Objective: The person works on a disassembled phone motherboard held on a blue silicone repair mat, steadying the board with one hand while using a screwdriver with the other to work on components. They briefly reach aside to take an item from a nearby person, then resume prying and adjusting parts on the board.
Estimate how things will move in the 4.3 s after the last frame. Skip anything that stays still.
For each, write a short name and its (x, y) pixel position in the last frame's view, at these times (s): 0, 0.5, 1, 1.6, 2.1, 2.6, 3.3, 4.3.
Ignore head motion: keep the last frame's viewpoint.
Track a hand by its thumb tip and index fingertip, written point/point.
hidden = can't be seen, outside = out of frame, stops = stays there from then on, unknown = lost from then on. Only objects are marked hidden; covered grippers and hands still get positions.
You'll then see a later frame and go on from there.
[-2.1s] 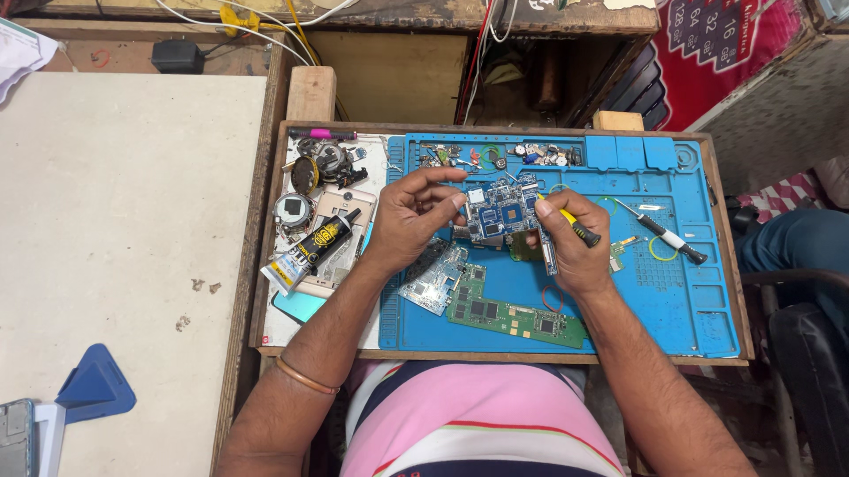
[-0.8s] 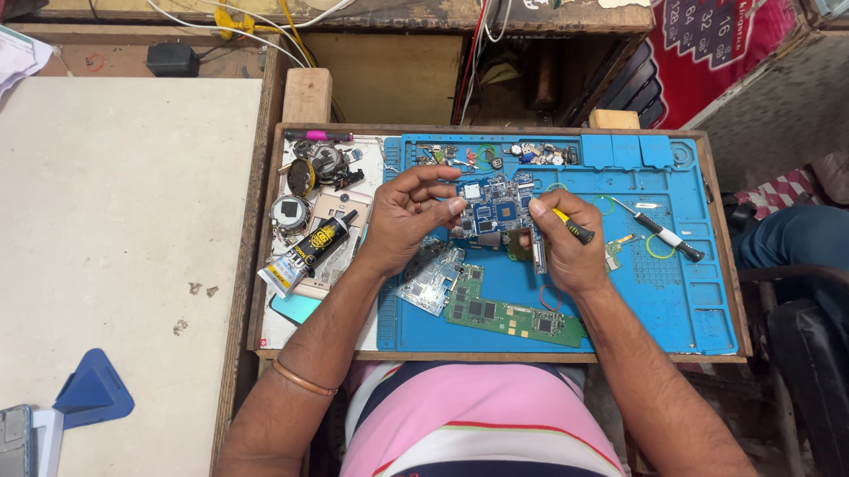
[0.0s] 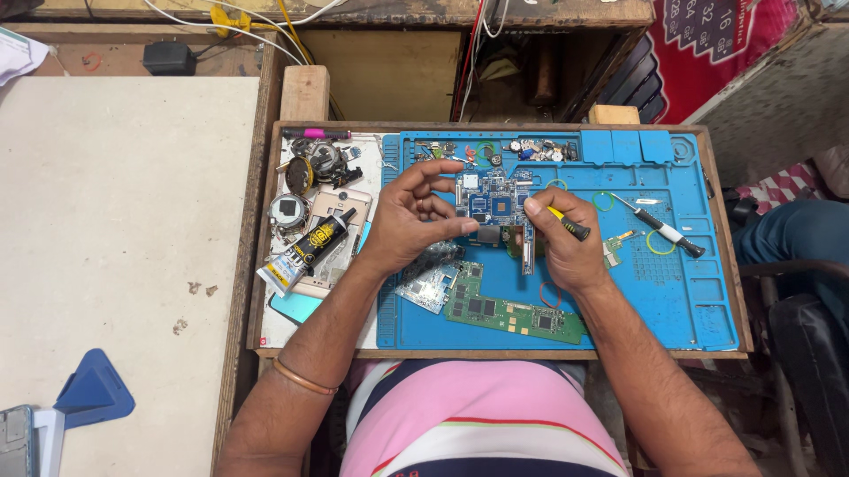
blue phone motherboard: (492, 203) (488, 205) (487, 205) (496, 197) (491, 201) (499, 206) (501, 196) (520, 172)
yellow and black screwdriver: (564, 220) (561, 220) (560, 218) (568, 213) (559, 213) (561, 216) (563, 208) (585, 200)
left hand: (469, 227)/(460, 168) (477, 243)/(462, 169) (478, 242)/(458, 173) (488, 222)/(455, 138) unknown
right hand: (530, 204)/(523, 220) (526, 206)/(519, 222) (526, 203)/(518, 220) (536, 192)/(526, 213) (525, 198)/(517, 220) (530, 202)/(525, 227) (534, 196)/(527, 216) (558, 178)/(547, 192)

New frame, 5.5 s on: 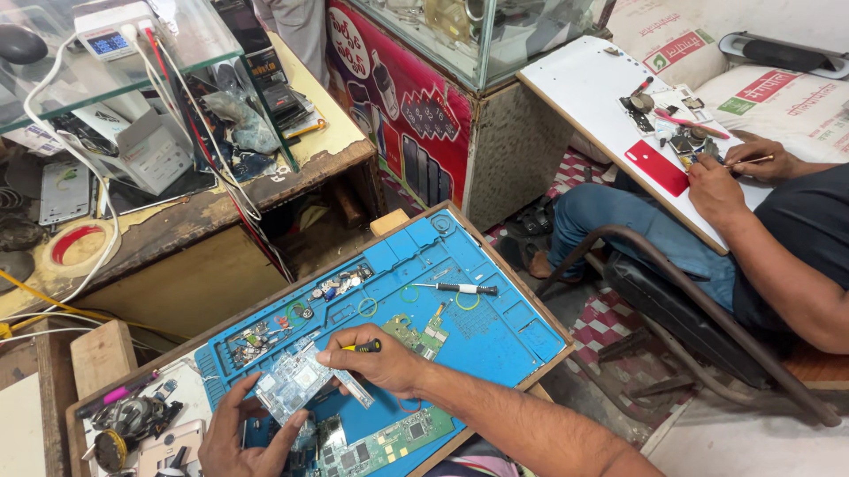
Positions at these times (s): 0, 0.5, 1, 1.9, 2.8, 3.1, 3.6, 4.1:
blue phone motherboard: (295, 379) (295, 378) (295, 379) (283, 370) (265, 371) (266, 373) (283, 363) (290, 367)
yellow and black screwdriver: (356, 347) (355, 346) (355, 349) (333, 393) (348, 360) (357, 332) (357, 348) (363, 345)
left hand: (303, 415)/(254, 375) (305, 415)/(251, 375) (304, 414)/(251, 370) (299, 403)/(236, 366) (284, 404)/(217, 366) (284, 407)/(216, 367) (277, 405)/(234, 359) (246, 394)/(246, 373)
right hand: (322, 356)/(334, 374) (322, 352)/(329, 372) (320, 360)/(331, 376) (325, 399)/(306, 380) (336, 364)/(324, 351) (343, 335)/(334, 323) (325, 353)/(324, 360) (328, 352)/(328, 360)

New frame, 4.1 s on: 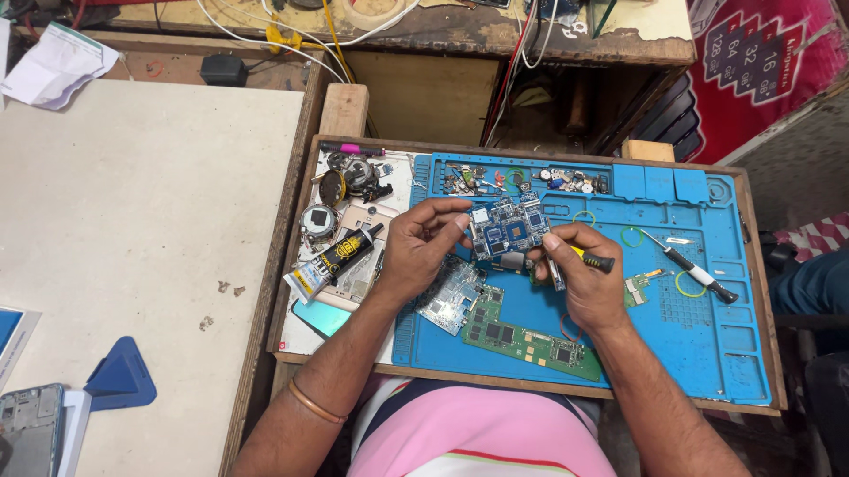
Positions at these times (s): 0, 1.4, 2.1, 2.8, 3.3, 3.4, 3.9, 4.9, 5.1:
yellow and black screwdriver: (585, 256) (583, 260) (590, 256) (566, 267) (565, 266) (567, 266) (563, 268) (567, 266) (569, 266)
left hand: (464, 223)/(470, 205) (461, 230)/(464, 209) (467, 236)/(471, 208) (462, 233)/(462, 204) (455, 224)/(467, 211) (453, 221)/(467, 212) (461, 225)/(468, 226) stops
right hand: (549, 239)/(539, 245) (545, 243)/(537, 252) (555, 240)/(547, 247) (531, 261)/(526, 264) (529, 260)/(528, 266) (530, 258)/(528, 265) (525, 263)/(523, 269) (527, 258)/(526, 263) (529, 257)/(528, 261)

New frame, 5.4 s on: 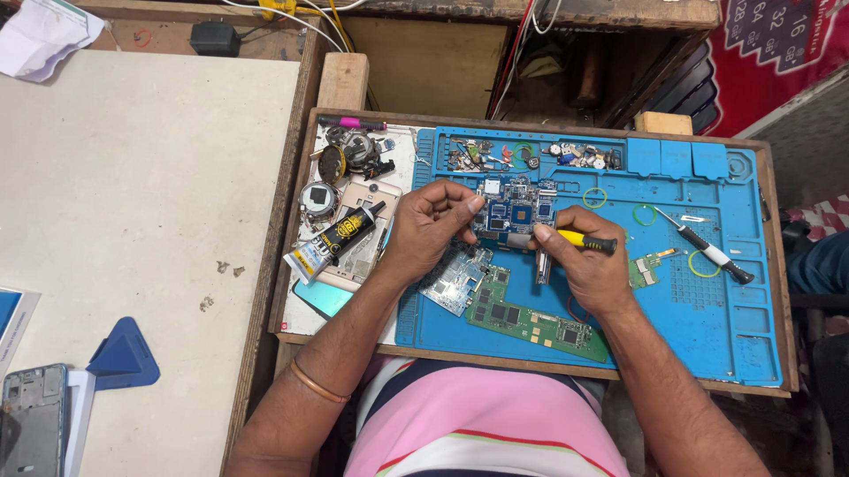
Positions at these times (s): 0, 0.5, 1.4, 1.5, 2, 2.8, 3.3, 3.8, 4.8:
blue phone motherboard: (513, 211) (511, 212) (511, 216) (511, 215) (520, 204) (511, 209) (509, 210) (503, 209) (488, 192)
left hand: (475, 204)/(478, 206) (467, 194)/(476, 185) (470, 203)/(475, 195) (470, 202)/(475, 194) (495, 241)/(483, 179) (502, 251)/(484, 176) (505, 256)/(480, 180) (504, 245)/(476, 176) (489, 232)/(459, 161)
right hand: (539, 232)/(541, 237) (538, 232)/(537, 238) (542, 230)/(539, 239) (540, 229)/(537, 238) (553, 220)/(548, 229) (544, 223)/(542, 235) (543, 223)/(539, 239) (529, 234)/(531, 243) (549, 229)/(545, 227)

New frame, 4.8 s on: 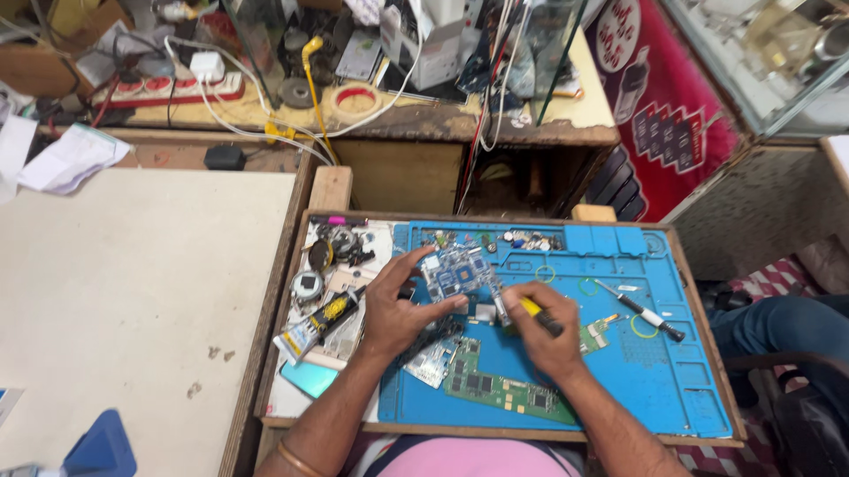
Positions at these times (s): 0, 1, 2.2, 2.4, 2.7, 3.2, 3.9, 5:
blue phone motherboard: (458, 272) (411, 240) (504, 298) (507, 295) (511, 297) (513, 303) (516, 304) (511, 311)
yellow and black screwdriver: (533, 310) (503, 335) (556, 311) (563, 306) (571, 305) (574, 312) (578, 317) (561, 320)
left hand: (462, 305)/(433, 247) (421, 266)/(388, 230) (477, 299)/(452, 218) (461, 260)/(436, 196) (503, 329)/(492, 259) (506, 344)/(493, 273) (501, 339)/(491, 269) (500, 347)/(485, 283)
right hand: (511, 300)/(508, 299) (489, 329)/(484, 321) (528, 299)/(525, 310) (534, 293)/(530, 303) (543, 293)/(538, 303) (546, 295)/(540, 309) (543, 300)/(532, 313) (530, 309)/(520, 318)

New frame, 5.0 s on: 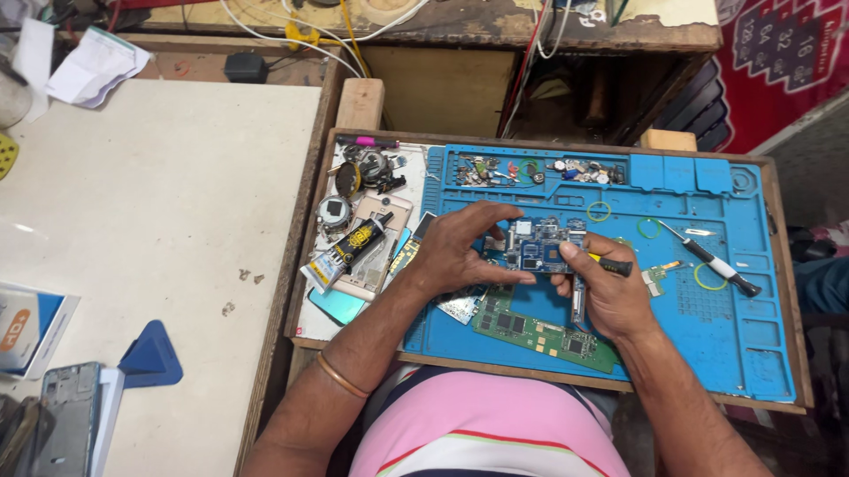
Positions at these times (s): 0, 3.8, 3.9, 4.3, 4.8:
blue phone motherboard: (544, 248) (554, 218) (559, 216) (559, 223) (545, 233)
yellow and black screwdriver: (602, 261) (610, 245) (613, 247) (618, 248) (606, 253)
right hand: (567, 246)/(554, 256) (581, 228)/(569, 243) (585, 231)/(571, 242) (585, 233)/(569, 239) (569, 239)/(564, 249)

